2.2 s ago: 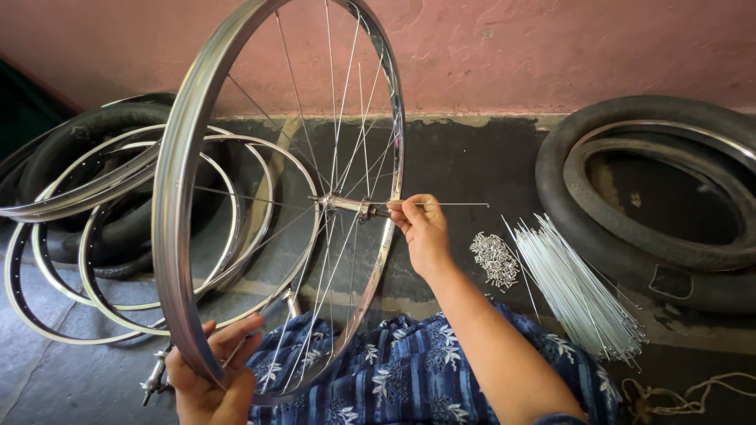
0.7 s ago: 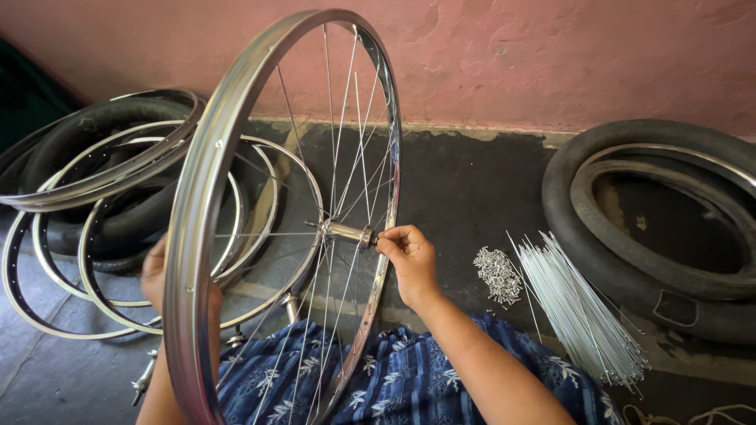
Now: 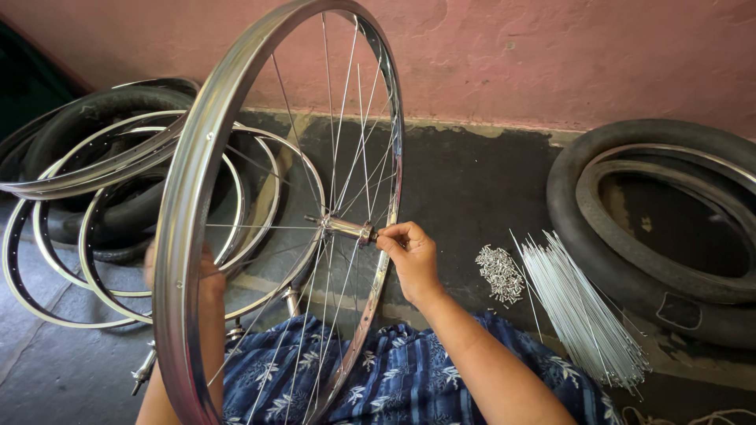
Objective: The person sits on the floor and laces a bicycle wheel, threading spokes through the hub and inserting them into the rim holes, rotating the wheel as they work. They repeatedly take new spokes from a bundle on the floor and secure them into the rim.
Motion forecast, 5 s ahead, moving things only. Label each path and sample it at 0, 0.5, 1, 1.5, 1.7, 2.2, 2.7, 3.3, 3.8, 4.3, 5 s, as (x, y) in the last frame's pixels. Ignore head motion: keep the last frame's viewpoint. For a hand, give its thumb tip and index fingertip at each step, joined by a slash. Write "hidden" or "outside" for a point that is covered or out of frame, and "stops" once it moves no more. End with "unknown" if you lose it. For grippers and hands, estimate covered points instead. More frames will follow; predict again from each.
partly laced silver bicycle wheel: (307, 220) (318, 219) (311, 217) (323, 213) (317, 212) (307, 213) (301, 214) (303, 212) (312, 208) (358, 218) (369, 265)
thin metal spoke: (250, 227) (238, 244) hidden hidden hidden hidden hidden hidden hidden hidden hidden
left hand: (156, 234)/(158, 226) (245, 260)/(147, 254) (232, 241)/(219, 223) (186, 293)/(195, 292) (186, 374)/(219, 349) (237, 392)/(232, 374) (228, 400)/(241, 369) (234, 390)/(243, 355) (251, 379)/(260, 346) (394, 349)/(387, 327) (429, 394)/(436, 379)
right hand: (379, 241)/(384, 235) (381, 240)/(385, 235) (381, 241)/(385, 237) (385, 238)/(389, 233) (381, 238)/(387, 233) (478, 222)/(477, 213) (485, 275)/(482, 269) (481, 267)/(476, 268) (450, 240)/(447, 237) outside outside

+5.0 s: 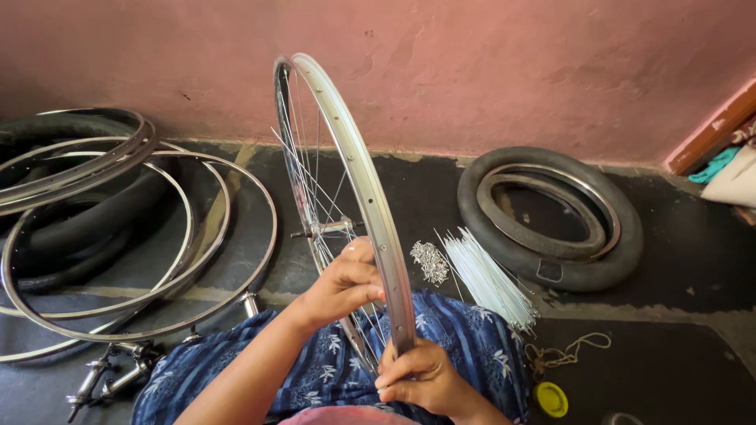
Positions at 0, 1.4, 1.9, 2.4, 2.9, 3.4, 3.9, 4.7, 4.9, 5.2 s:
right hand: (381, 400)/(382, 386) (402, 301)/(398, 284) (400, 300)/(400, 288) (398, 296)/(398, 284) (397, 301)/(398, 285) (404, 307)/(406, 297) (396, 298)/(396, 288) (409, 316)/(401, 293) (418, 326)/(431, 297) (415, 348)/(442, 324)

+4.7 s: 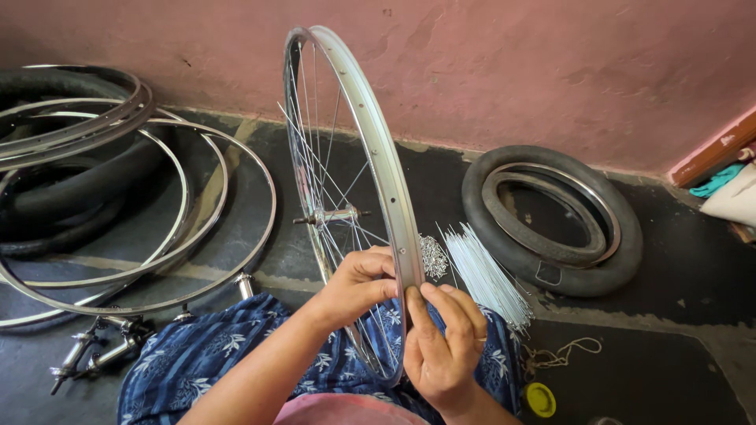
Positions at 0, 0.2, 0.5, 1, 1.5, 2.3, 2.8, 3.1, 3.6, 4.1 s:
partly laced silver bicycle wheel: (344, 213) (346, 212) (344, 213) (344, 213) (344, 212) (347, 210) (311, 185) (296, 184) (307, 187) (277, 191)
left hand: (403, 290)/(408, 285) (405, 289)/(412, 291) (402, 288)/(410, 289) (403, 287)/(411, 290) (400, 291)/(410, 290) (398, 280)/(410, 284) (335, 277)/(272, 216) (287, 267)/(231, 204) (258, 282)/(232, 229) (192, 307)/(176, 263)
right hand: (419, 314)/(414, 291) (426, 325)/(443, 297) (419, 345)/(451, 324) (419, 345)/(445, 325) (417, 345)/(443, 327) (414, 343)/(426, 310) (295, 344)/(287, 338) (288, 359)/(290, 340) (350, 284)/(345, 278) (450, 285)/(463, 275)

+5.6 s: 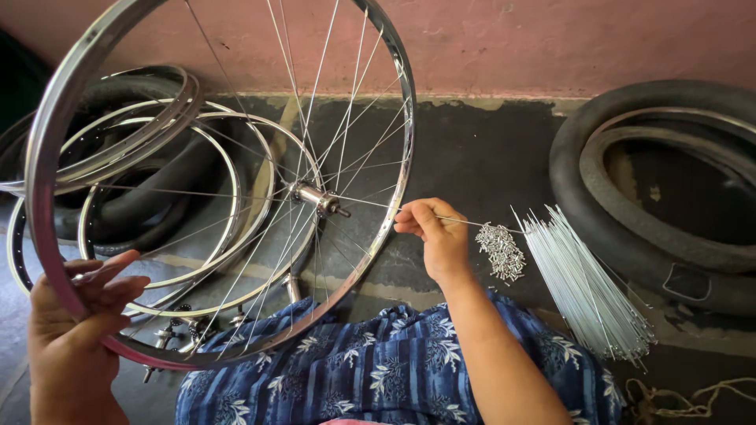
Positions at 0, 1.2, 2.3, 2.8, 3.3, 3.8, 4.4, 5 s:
partly laced silver bicycle wheel: (266, 187) (273, 187) (285, 188) (292, 190) (290, 197) (288, 197) (293, 195) (287, 198)
thin metal spoke: (419, 214) (428, 218) (394, 200) (374, 199) (371, 204) (239, 221) (215, 224) (219, 229)
left hand: (119, 317)/(95, 278) (132, 321)/(113, 272) (170, 345)/(146, 288) (184, 247)/(216, 226) (282, 208)/(286, 207) (175, 235)/(180, 235) (184, 232)/(126, 243) (185, 224)/(200, 219)
right hand: (419, 203)/(407, 209) (418, 206)/(406, 214) (388, 198)/(385, 200) (370, 207)/(368, 197) (368, 214)/(372, 198) (365, 214)/(366, 211) (360, 217)/(363, 212) (359, 219)/(362, 214)

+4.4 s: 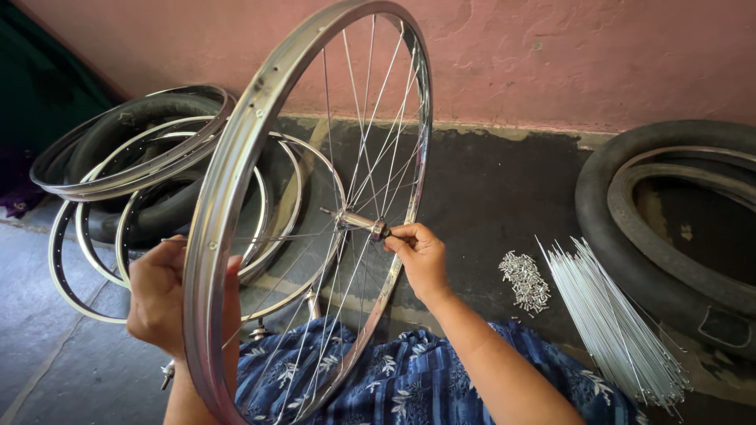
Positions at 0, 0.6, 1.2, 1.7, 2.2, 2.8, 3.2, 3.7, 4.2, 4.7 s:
partly laced silver bicycle wheel: (331, 216) (325, 218) (335, 212) (329, 216) (323, 215) (320, 213) (325, 212) (339, 211) (390, 226) (404, 258)
left hand: (235, 247)/(181, 254) (238, 239)/(250, 235) (245, 281)/(235, 262) (188, 405)/(244, 362) (257, 371)/(254, 350) (237, 352)/(244, 315) (240, 352)/(249, 318) (287, 353)/(296, 306) (451, 342)/(444, 305) (474, 368)/(470, 353)
right hand: (389, 240)/(392, 235) (387, 242)/(391, 237) (392, 238)/(396, 233) (391, 238)/(394, 232) (527, 247)/(523, 246) (504, 270)/(504, 272) (506, 268)/(503, 271) (458, 254)/(455, 249) (400, 414)/(399, 401) outside

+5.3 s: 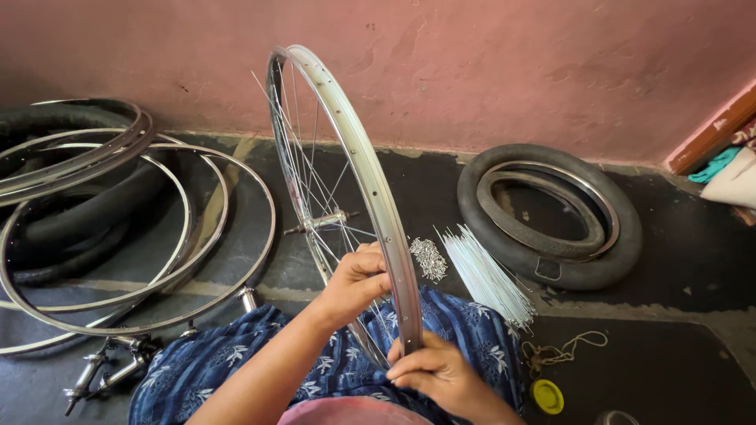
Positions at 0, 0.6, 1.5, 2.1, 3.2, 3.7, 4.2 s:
small silver spoke nipple: hidden (419, 285) (405, 282) (404, 289) hidden hidden hidden
left hand: (400, 282)/(405, 281) (399, 279)/(403, 280) (399, 283)/(402, 282) (397, 290)/(402, 283) (394, 287)/(403, 291) (394, 285)/(403, 288) (390, 297)/(400, 295)
right hand: (397, 384)/(394, 376) (429, 294)/(428, 284) (407, 291)/(409, 281) (413, 304)/(404, 289) (400, 354)/(429, 329) (398, 354)/(423, 328) (394, 361)/(415, 333)

